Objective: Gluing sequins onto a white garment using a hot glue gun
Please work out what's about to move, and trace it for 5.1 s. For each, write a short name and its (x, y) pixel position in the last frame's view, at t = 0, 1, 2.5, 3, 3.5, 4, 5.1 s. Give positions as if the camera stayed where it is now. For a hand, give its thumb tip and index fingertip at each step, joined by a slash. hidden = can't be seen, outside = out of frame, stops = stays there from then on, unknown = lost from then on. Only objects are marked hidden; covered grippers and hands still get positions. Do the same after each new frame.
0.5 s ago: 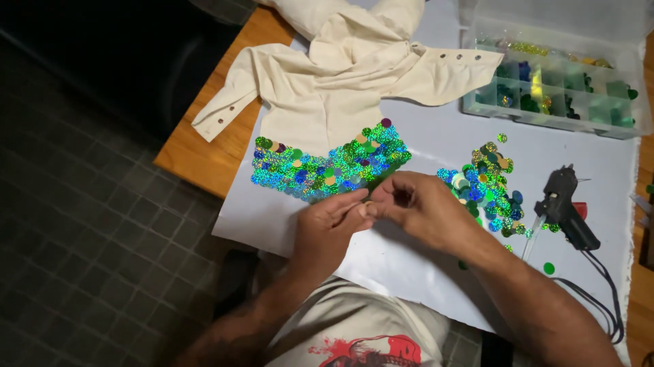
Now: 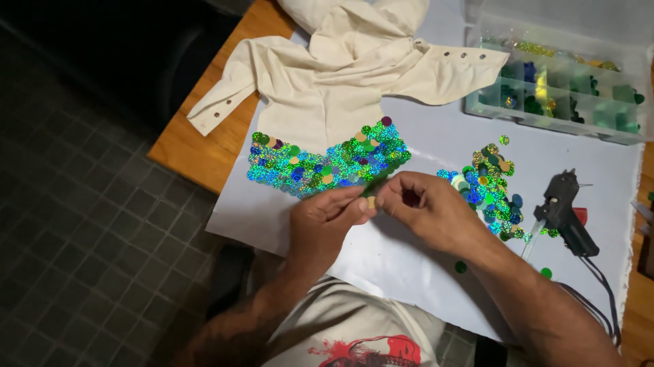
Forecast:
black hot glue gun: (563, 210) (563, 210) (592, 173) (413, 118) (400, 108) (405, 101) (408, 100)
round green and gold sequin: (371, 203) (371, 194) (382, 220) (380, 220) stops
left hand: (366, 204)/(362, 190) (365, 204)/(363, 192) (375, 223)/(377, 228) (373, 219)/(377, 220) stops
right hand: (382, 201)/(387, 209) (378, 191)/(378, 194) (580, 195)/(598, 170) (403, 129)/(432, 160) (394, 114)/(418, 153) (398, 109)/(424, 149) (402, 110)/(438, 150)

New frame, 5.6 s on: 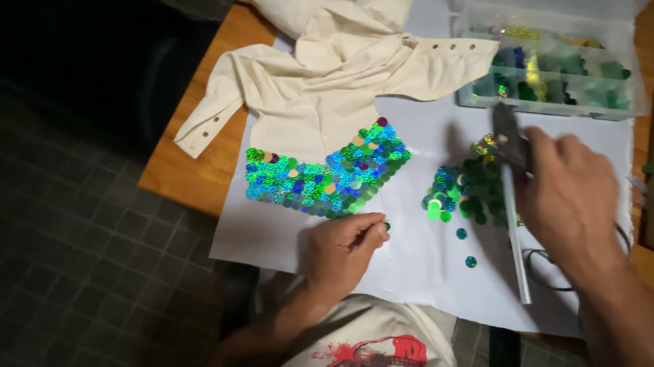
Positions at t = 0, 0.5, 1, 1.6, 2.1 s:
black hot glue gun: (512, 143) (578, 194) stops
round green and gold sequin: (386, 225) (388, 215) (389, 216) (392, 204) (382, 122)
left hand: (380, 226)/(385, 222) (381, 212)/(389, 202) (383, 215)/(384, 201) (379, 211)/(384, 202) (384, 223)/(388, 218)
right hand: (513, 165)/(530, 137) (573, 226)/(604, 175) (391, 209)/(396, 209) (398, 203)/(399, 204) (387, 123)/(398, 135)

